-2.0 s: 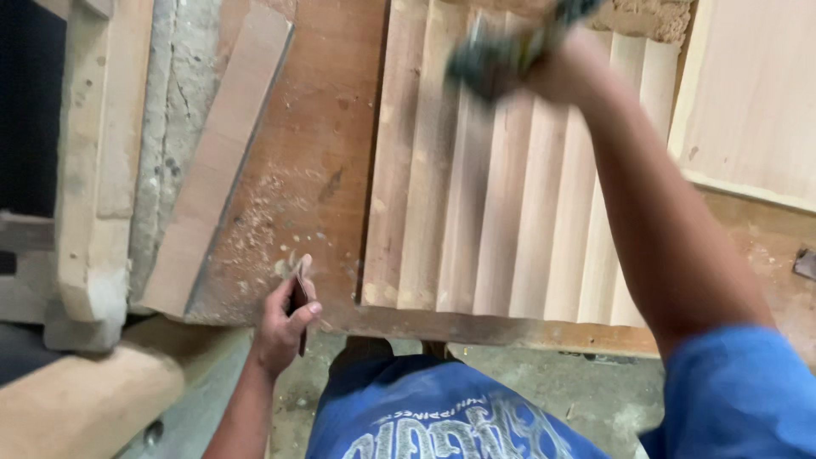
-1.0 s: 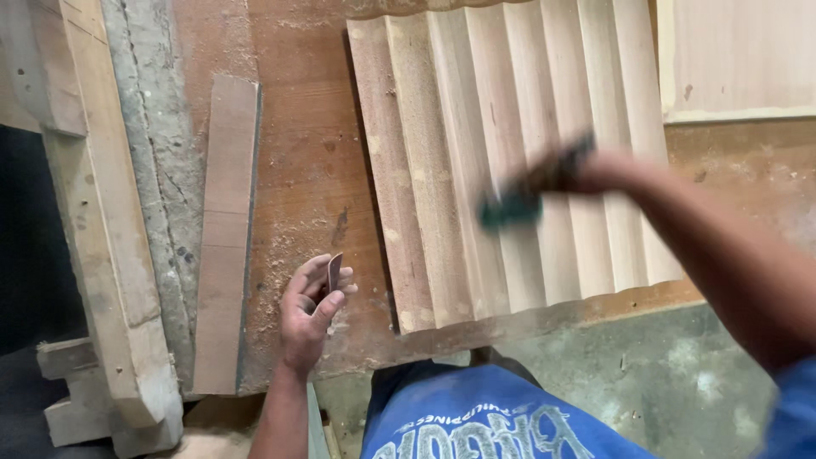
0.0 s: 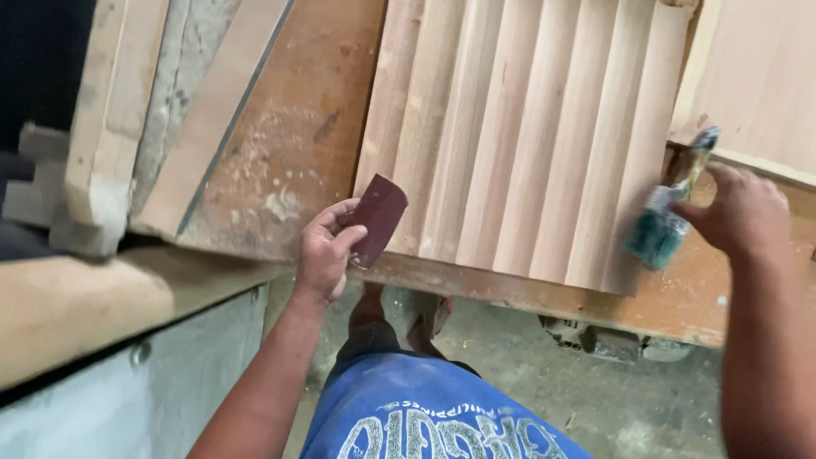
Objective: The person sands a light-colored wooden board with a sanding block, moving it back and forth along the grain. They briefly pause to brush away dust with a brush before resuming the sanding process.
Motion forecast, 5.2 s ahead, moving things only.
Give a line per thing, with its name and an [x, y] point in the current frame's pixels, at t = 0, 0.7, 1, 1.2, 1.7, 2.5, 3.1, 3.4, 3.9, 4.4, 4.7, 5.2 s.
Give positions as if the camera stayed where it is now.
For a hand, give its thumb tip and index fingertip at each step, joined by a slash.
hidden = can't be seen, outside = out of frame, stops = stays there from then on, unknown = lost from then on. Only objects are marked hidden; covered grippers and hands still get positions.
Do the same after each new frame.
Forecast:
maroon sandpaper sanding block: [376, 221] [423, 329] [437, 263] [445, 230] [438, 213] [440, 177] [433, 239] [433, 223] [437, 233] [444, 198] [469, 66] [460, 78]
left hand: [364, 230]/[365, 208] [421, 301]/[421, 287] [378, 206]/[368, 167] [388, 148]/[353, 101] [392, 145]/[362, 103] [395, 148]/[365, 104] [395, 148]/[365, 103] [394, 147]/[365, 104] [388, 150]/[366, 107] [380, 152]/[369, 111] [381, 153]/[387, 126] [376, 148]/[385, 116]
right hand: [657, 207]/[691, 180] [412, 343]/[420, 330] [421, 293]/[430, 257] [420, 247]/[437, 220] [367, 280]/[433, 206] [371, 223]/[436, 169] [365, 284]/[430, 219] [360, 268]/[432, 198] [365, 276]/[432, 210] [372, 252]/[434, 181] [404, 110]/[460, 58] [390, 122]/[454, 67]

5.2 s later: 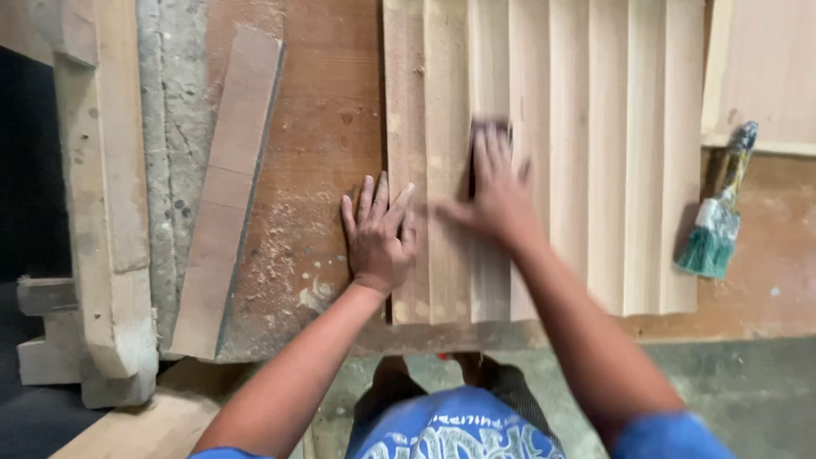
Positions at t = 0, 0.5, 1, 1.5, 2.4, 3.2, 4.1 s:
maroon sandpaper sanding block: [491, 148] [490, 52] [489, 39] [489, 17] [484, 21] [487, 40] [485, 230]
right hand: [424, 208]/[478, 133] [421, 120]/[477, 46] [415, 103]/[476, 32] [415, 72]/[477, 11] [419, 75]/[476, 11] [417, 108]/[476, 35] [422, 275]/[475, 207]

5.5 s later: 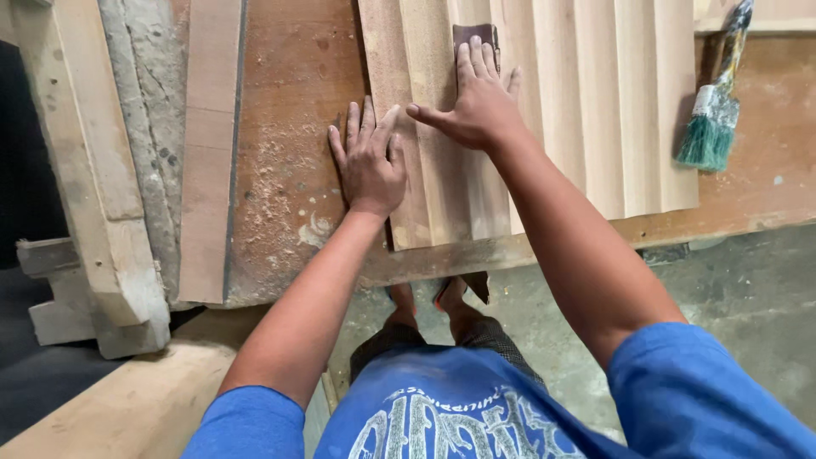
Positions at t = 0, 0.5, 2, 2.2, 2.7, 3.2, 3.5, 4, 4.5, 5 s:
maroon sandpaper sanding block: [476, 55] [467, 28] [501, 205] [494, 221] [500, 227] [501, 187] [503, 214] [505, 229] [505, 199] [504, 185]
left hand: [396, 138]/[395, 108] [394, 138]/[395, 104] [506, 242]/[514, 201] [532, 269]/[502, 216] [572, 278]/[507, 220] [582, 245]/[502, 183] [581, 256]/[502, 195] [590, 277]/[508, 212] [588, 245]/[508, 183] [585, 239]/[504, 179]
right hand: [412, 130]/[459, 51] [405, 104]/[458, 27] [607, 105]/[635, 68] [591, 120]/[627, 75] [589, 116]/[627, 72] [594, 119]/[627, 77] [593, 117]/[628, 75] [593, 117]/[628, 73] [586, 126]/[625, 78] [586, 128]/[624, 79]

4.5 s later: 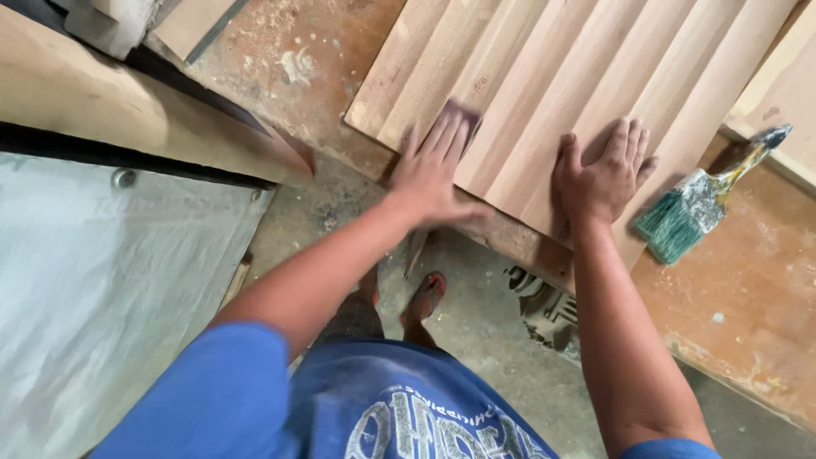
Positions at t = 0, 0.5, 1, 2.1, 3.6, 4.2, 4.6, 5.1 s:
maroon sandpaper sanding block: [454, 131] [460, 116] [438, 154] [463, 125] [476, 86] [449, 145] [451, 144] [464, 133]
left hand: [495, 222]/[468, 127] [495, 212]/[467, 121] [478, 244]/[453, 145] [503, 209]/[476, 110] [517, 184]/[480, 93] [491, 228]/[461, 129] [485, 240]/[459, 141] [505, 216]/[472, 122]
right hand: [569, 134]/[628, 114] [567, 136]/[626, 115] [573, 129]/[630, 111] [577, 131]/[631, 112] [576, 130]/[631, 113] [578, 125]/[635, 105] [582, 124]/[633, 102] [576, 129]/[610, 113]

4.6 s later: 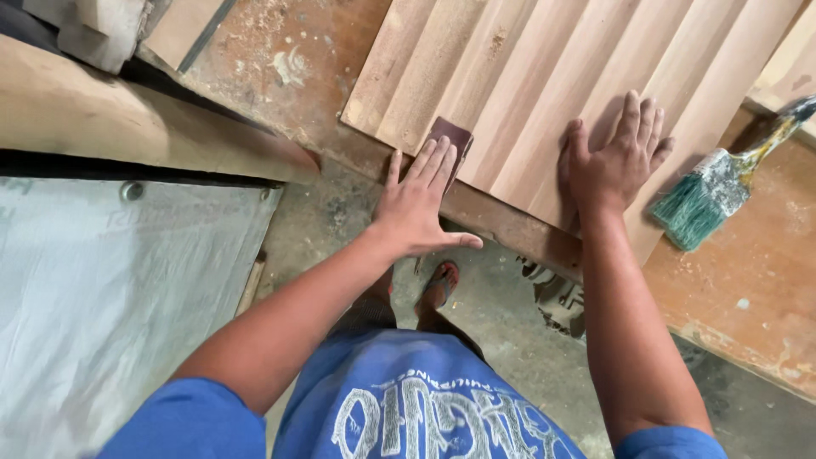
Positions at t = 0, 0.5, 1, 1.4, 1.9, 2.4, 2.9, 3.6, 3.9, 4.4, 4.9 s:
maroon sandpaper sanding block: [444, 150] [456, 138] [548, 20] [445, 210] [421, 164] [422, 153] [410, 188] [436, 136] [426, 145] [421, 162] [424, 166]
left hand: [485, 248]/[452, 146] [504, 223]/[465, 125] [550, 17]/[535, 29] [412, 221]/[446, 186] [447, 1]/outside [446, 19]/outside [448, 14]/outside [453, 14]/outside [451, 15]/outside [451, 15]/outside [453, 17]/outside
right hand: [580, 119]/[634, 92] [574, 125]/[610, 105] [568, 122]/[610, 104] [435, 233]/[443, 225] [390, 177]/[422, 148] [394, 160]/[425, 134] [378, 203]/[410, 176] [403, 148]/[437, 125] [393, 155]/[429, 130] [388, 186]/[423, 145] [389, 196]/[424, 151]

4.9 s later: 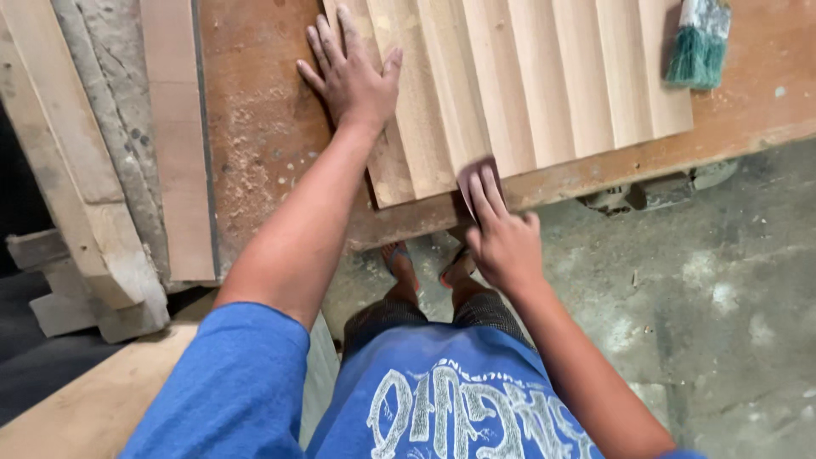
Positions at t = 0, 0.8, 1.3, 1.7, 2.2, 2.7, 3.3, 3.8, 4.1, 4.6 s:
maroon sandpaper sanding block: [482, 187] [475, 165] [475, 165] [478, 173] [476, 156] [478, 165] [474, 179] [475, 187] [476, 192] [471, 163]
right hand: [472, 231]/[471, 175] [466, 206]/[466, 150] [464, 203]/[468, 151] [469, 212]/[474, 161] [470, 200]/[470, 147] [471, 208]/[473, 156] [465, 220]/[468, 168] [471, 229]/[467, 178] [471, 235]/[469, 181] [459, 206]/[464, 155]

